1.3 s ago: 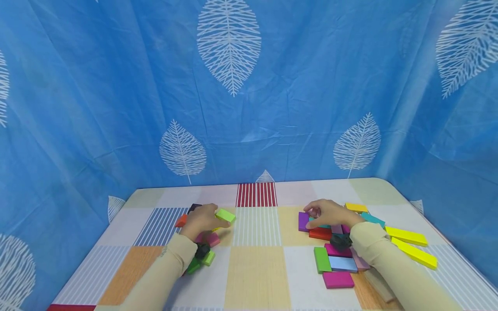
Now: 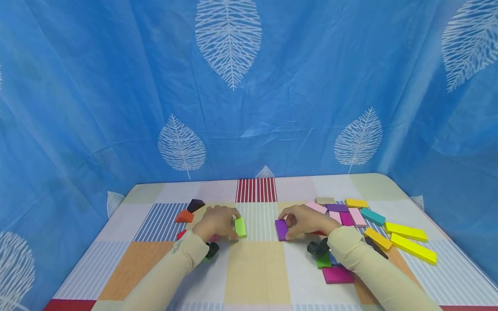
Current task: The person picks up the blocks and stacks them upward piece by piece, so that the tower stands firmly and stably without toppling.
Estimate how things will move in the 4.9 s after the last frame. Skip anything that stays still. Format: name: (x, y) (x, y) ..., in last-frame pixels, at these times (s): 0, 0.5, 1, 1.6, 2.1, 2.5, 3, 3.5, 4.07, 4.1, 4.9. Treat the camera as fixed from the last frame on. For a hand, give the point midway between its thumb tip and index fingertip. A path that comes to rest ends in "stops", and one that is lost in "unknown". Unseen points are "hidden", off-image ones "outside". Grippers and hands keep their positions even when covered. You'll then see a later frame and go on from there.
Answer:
light green rectangular block: (240, 227) (245, 241) (246, 245) stops
purple rectangular block: (281, 230) (267, 238) (259, 245) stops
short yellow block: (212, 218) (212, 218) (212, 218) (212, 218) (212, 218) (212, 216) (213, 215) (215, 214) (222, 215) (222, 215) (248, 216)
red rectangular block: (320, 229) (320, 229) (320, 229) (320, 229) (320, 229) (320, 228) (319, 227) (306, 226) (299, 227) (299, 227) (293, 228)
left hand: (240, 231) (245, 245) (244, 249) (245, 251) (245, 249) (232, 225) (213, 215) (213, 218) (221, 219) (221, 219) (249, 221)
right hand: (284, 232) (271, 240) (264, 247) (261, 248) (268, 243) (300, 229) (328, 230) (309, 230) (303, 231) (303, 231) (296, 230)

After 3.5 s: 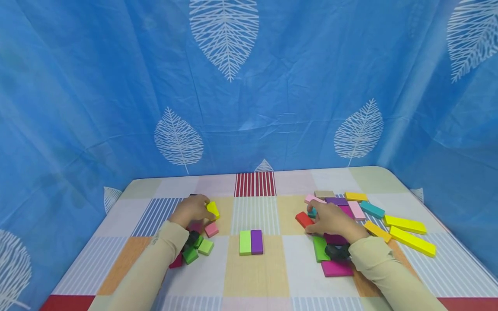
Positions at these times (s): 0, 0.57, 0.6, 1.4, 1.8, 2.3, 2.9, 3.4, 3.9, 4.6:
short yellow block: (212, 210) (220, 210) (220, 210) (246, 212) (262, 228) (269, 239) stops
red rectangular block: (305, 220) (298, 221) (298, 221) (291, 222) (289, 230) (286, 239) (280, 241) stops
left hand: (211, 213) (219, 214) (220, 214) (247, 216) (263, 232) (270, 243) (268, 245) (265, 241) (247, 229) (244, 242)
right hand: (308, 224) (302, 225) (302, 225) (294, 225) (291, 232) (289, 242) (283, 245) (284, 241) (318, 215) (321, 220)

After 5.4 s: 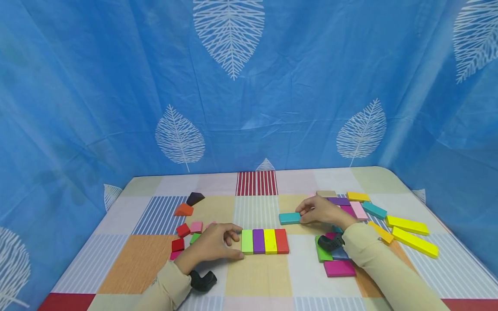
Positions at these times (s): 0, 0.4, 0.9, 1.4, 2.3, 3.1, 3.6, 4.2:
teal rectangular block: (290, 219) (275, 220) (264, 223) (256, 224) stops
light pink rectangular block: (317, 201) (317, 201) (317, 201) (317, 201) (317, 201) (317, 203) (317, 203) (299, 211)
right hand: (301, 219) (286, 222) (275, 224) (266, 225) (276, 213) (323, 197) (326, 207) (309, 216)

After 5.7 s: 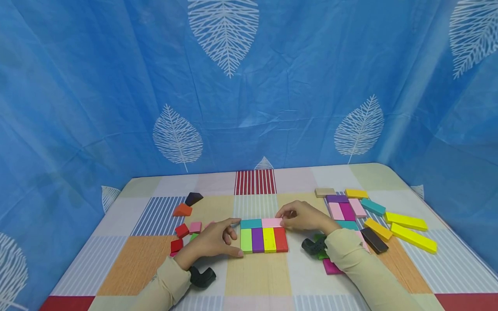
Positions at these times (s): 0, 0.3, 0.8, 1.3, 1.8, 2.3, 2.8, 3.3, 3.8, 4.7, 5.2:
green rectangular block: (321, 246) (321, 246) (321, 246) (323, 247) (314, 245) (302, 260) (278, 272) (260, 264) (253, 259) stops
right hand: (280, 224) (283, 223) (306, 234) (324, 254) (318, 248) (310, 262) (289, 273) (271, 268) (266, 262) (269, 259) (292, 262)

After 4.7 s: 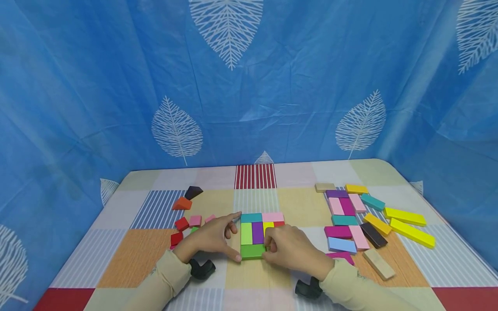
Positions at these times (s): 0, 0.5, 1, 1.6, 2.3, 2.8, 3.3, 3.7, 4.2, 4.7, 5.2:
magenta rectangular block: (341, 257) (341, 257) (341, 257) (339, 260) (312, 263) (290, 257) (278, 251) stops
light blue rectangular block: (342, 245) (342, 245) (342, 245) (342, 245) (342, 245) (342, 245) (342, 245) (342, 245) (343, 245) (343, 244) (324, 246)
right hand: (269, 254) (293, 257) (332, 255) (353, 262) (324, 266) (302, 261) (292, 255) (295, 253) (328, 249) (343, 249) (324, 250)

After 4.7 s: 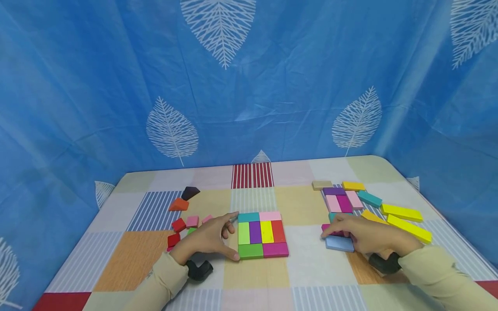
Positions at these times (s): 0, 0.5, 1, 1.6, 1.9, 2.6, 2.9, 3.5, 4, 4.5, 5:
light blue rectangular block: (339, 244) (321, 246) (298, 232) (269, 228) (259, 230) (249, 230) stops
magenta rectangular block: (327, 228) (327, 228) (327, 228) (327, 228) (327, 228) (327, 228) (327, 228) (327, 228) (332, 230) (320, 233) (307, 230)
right hand: (341, 247) (321, 249) (299, 235) (272, 231) (261, 233) (252, 233) (265, 226) (316, 224) (330, 236) (320, 237) (311, 233)

